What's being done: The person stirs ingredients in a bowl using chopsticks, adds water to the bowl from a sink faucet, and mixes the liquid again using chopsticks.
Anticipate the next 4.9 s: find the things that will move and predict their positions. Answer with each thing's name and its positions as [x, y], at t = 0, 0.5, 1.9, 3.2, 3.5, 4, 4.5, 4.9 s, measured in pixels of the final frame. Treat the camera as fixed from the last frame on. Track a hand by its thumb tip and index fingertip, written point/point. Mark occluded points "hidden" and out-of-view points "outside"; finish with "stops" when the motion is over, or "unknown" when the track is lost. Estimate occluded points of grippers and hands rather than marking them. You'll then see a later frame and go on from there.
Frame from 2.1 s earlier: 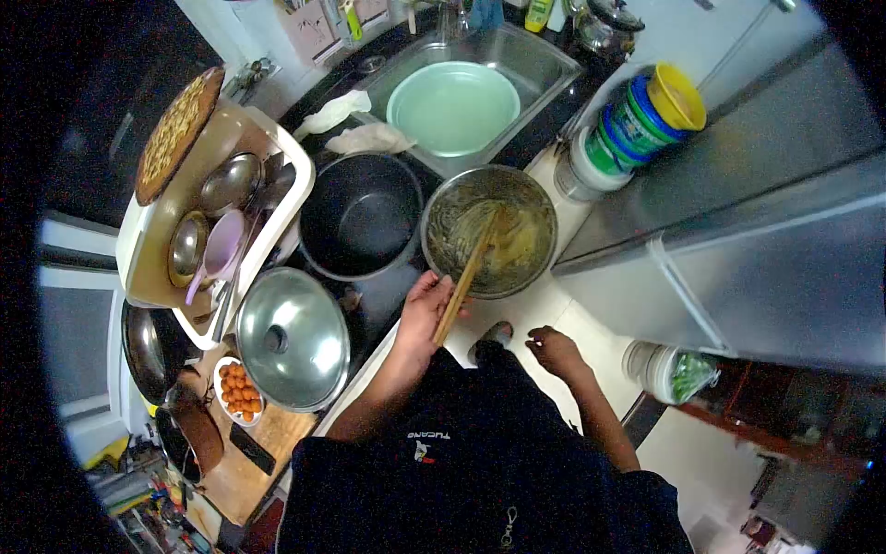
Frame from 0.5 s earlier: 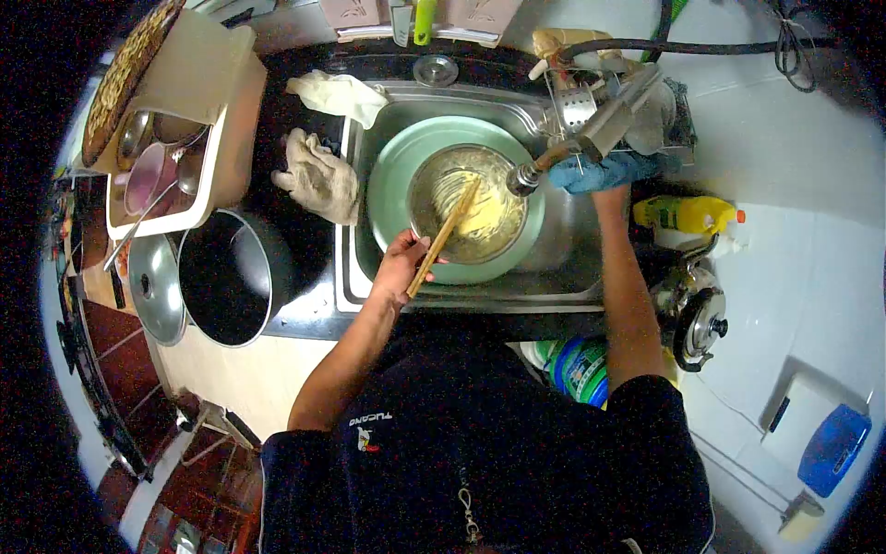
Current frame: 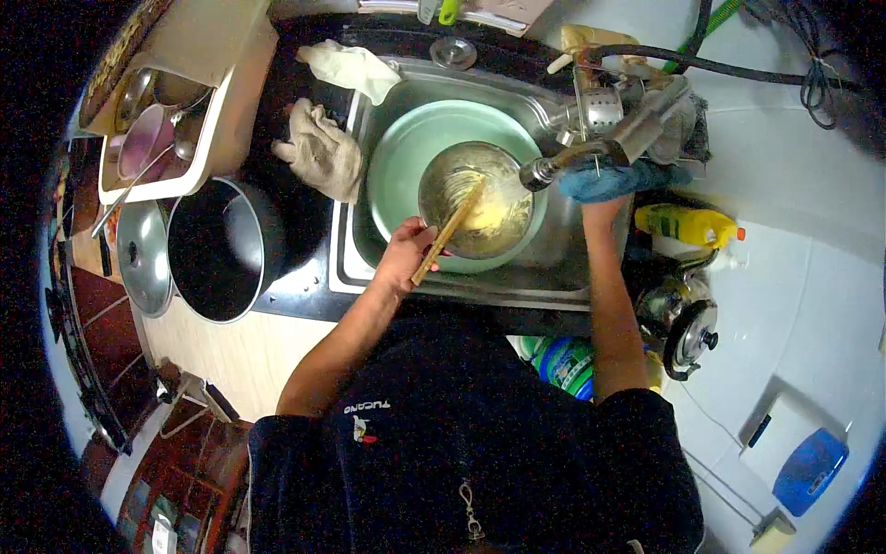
stainless steel mixing bowl: [476, 199] [487, 214] [481, 194] [509, 205] [508, 193] [498, 211] [461, 213] [398, 225]
pair of wooden chopsticks: [448, 231] [456, 247] [451, 230] [470, 237] [475, 225] [464, 242] [436, 256] [383, 286]
left hand: [433, 225]/[434, 229] [443, 239]/[444, 242] [437, 224]/[438, 229] [461, 227]/[460, 233] [463, 217]/[462, 224] [451, 233]/[450, 240] [420, 255]/[421, 260] [362, 271]/[356, 281]
right hand: [581, 169]/[594, 161] [588, 174]/[601, 168] [589, 176]/[605, 168] [596, 178]/[607, 167] [594, 182]/[606, 172] [611, 178]/[618, 164] [540, 256]/[544, 243] [385, 318]/[373, 308]

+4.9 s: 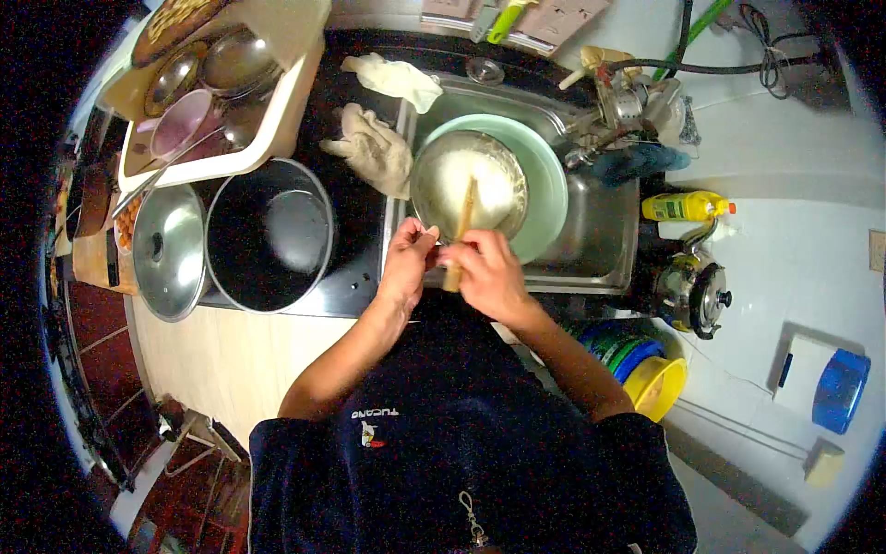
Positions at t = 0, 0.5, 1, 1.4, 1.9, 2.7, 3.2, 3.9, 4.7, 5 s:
stainless steel mixing bowl: [469, 187] [355, 251] [358, 275] [352, 313] [218, 376] [167, 396] [103, 334] [68, 283] [77, 221] [84, 205]
pair of wooden chopsticks: [461, 233] [484, 220] [468, 267] [424, 281] [210, 404] [136, 355] [86, 318] [59, 303] [66, 227] [71, 223]
left hand: [435, 227]/[431, 235] [318, 286]/[314, 292] [319, 312]/[320, 316] [311, 358]/[316, 360] [218, 426]/[224, 419] [191, 436]/[194, 434] [115, 369]/[117, 368] [72, 312]/[74, 313] [72, 244]/[75, 242] [77, 225]/[80, 225]
right hand: [460, 262]/[454, 251] [534, 219]/[529, 215] [503, 255]/[501, 243] [458, 261]/[453, 252] [213, 406]/[213, 403] [121, 342]/[127, 339] [79, 308]/[81, 304] unknown

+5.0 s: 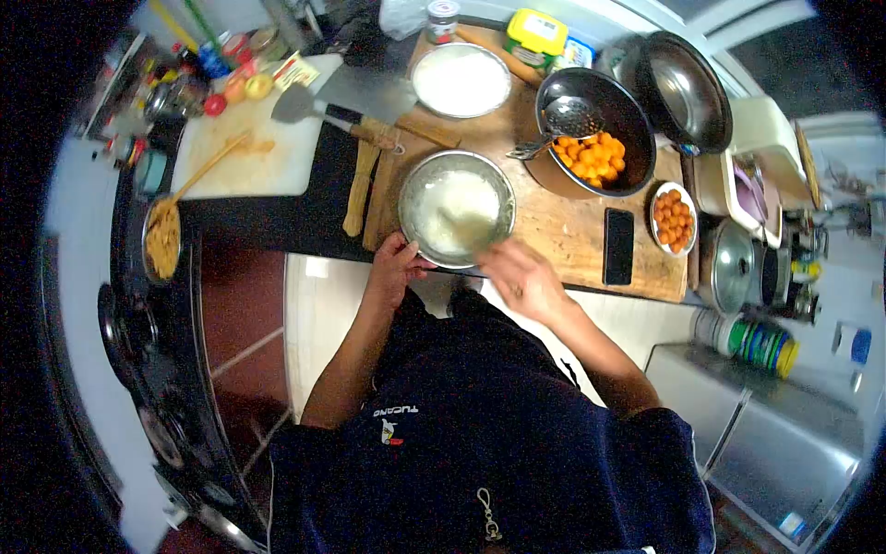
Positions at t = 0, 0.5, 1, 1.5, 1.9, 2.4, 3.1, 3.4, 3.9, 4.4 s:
stainless steel mixing bowl: [457, 209] [453, 210] [455, 211] [454, 219] [447, 224] [443, 214] [446, 212] stops
pair of wooden chopsticks: [482, 249] [446, 263] [429, 274] [416, 281] [451, 300] [424, 296] [440, 309] [434, 301] [483, 307] [497, 292]
left hand: [416, 242]/[415, 243] [393, 222]/[397, 219] [396, 208]/[400, 202] [399, 222]/[397, 216] [392, 241]/[394, 234] [391, 237]/[391, 231] [392, 235]/[392, 231] [393, 242]/[389, 236] [392, 233]/[393, 228] [397, 223]/[399, 218]
right hand: [496, 270]/[489, 258] [446, 281]/[448, 268] [427, 280]/[429, 271] [415, 297]/[414, 283] [450, 312]/[452, 297] [422, 316]/[425, 299] [447, 337]/[448, 322] [438, 329]/[438, 310] [485, 333]/[486, 319] [500, 315]/[499, 302]

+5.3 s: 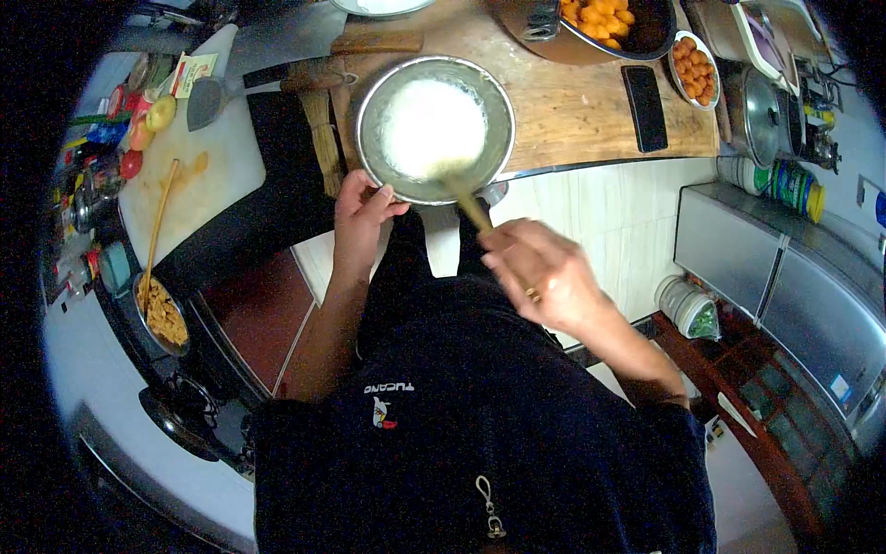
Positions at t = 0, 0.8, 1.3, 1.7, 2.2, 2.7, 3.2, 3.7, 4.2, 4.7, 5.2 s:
pair of wooden chopsticks: [489, 233] [479, 177] [469, 208] [458, 207] [443, 211] [455, 214] [458, 194] [461, 204] [468, 217] [462, 224] [484, 229]
right hand: [494, 260]/[495, 246] [513, 166]/[503, 169] [484, 222]/[480, 204] [462, 217]/[458, 199] [452, 223]/[447, 207] [460, 226]/[457, 208] [467, 206]/[465, 194] [463, 218]/[462, 204] [476, 232]/[471, 216] [472, 243]/[466, 226] [493, 246]/[485, 230]

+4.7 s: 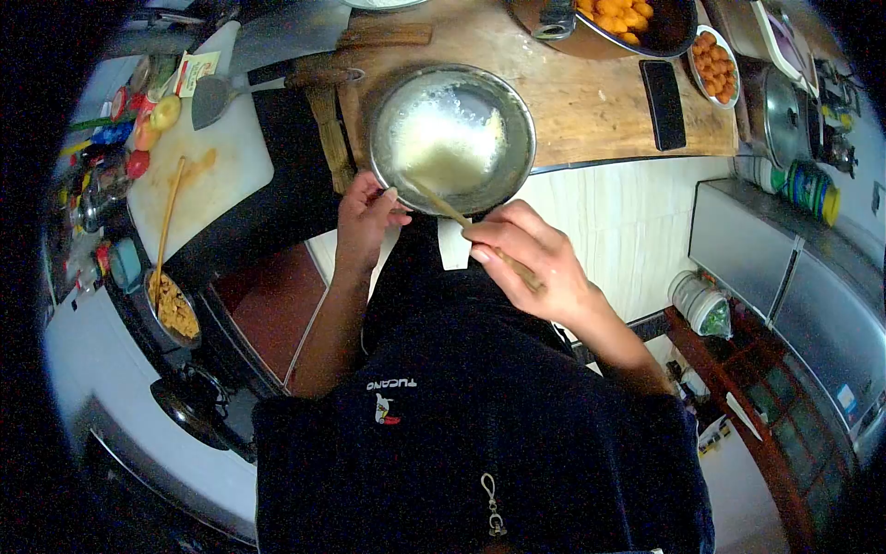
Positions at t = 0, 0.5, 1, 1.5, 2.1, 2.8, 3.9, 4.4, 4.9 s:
stainless steel mixing bowl: [451, 140] [453, 137] [455, 139] [455, 142] [457, 144] [465, 150] stops
pair of wooden chopsticks: [471, 231] [493, 238] [495, 220] [490, 194] [500, 208] [518, 204] [546, 201] [531, 198] [549, 202]
right hand: [481, 251]/[476, 233] [503, 255]/[494, 239] [501, 235]/[498, 218] [504, 209]/[503, 202] [524, 212]/[515, 212] [531, 200]/[529, 208] [595, 180]/[570, 189] [580, 176]/[551, 186] [597, 175]/[571, 191]

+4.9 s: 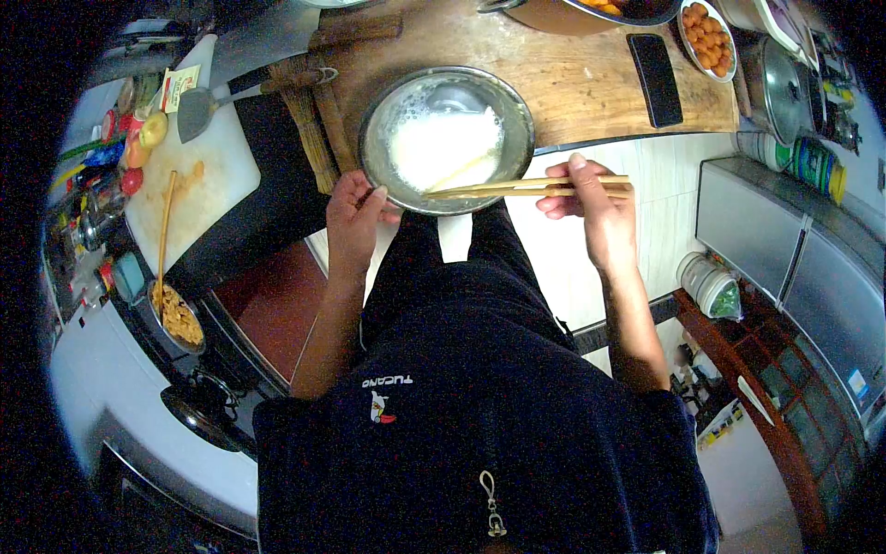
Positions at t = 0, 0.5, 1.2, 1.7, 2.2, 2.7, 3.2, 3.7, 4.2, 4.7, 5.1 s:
stainless steel mixing bowl: [446, 141] [448, 141] [450, 134] [436, 113] [433, 115] [434, 111] stops
pair of wooden chopsticks: [529, 187] [549, 194] [508, 263] [500, 250] [527, 233] [573, 200] [579, 165] [583, 170] [595, 175] [589, 176] [571, 186]
left hand: [380, 188]/[378, 181] [383, 189]/[381, 183] [397, 196]/[388, 195] [399, 186]/[393, 182] [401, 189]/[396, 185] [388, 175]/[387, 172] [391, 174]/[386, 173] stops
right hand: [579, 155]/[553, 174] [595, 164]/[572, 180] [516, 314]/[518, 283] [509, 300]/[509, 273] [533, 273]/[535, 247] [587, 200]/[581, 193] [608, 170]/[598, 173] [617, 169]/[603, 173] [642, 180]/[623, 184] [647, 190]/[624, 188] [606, 194]/[593, 198]

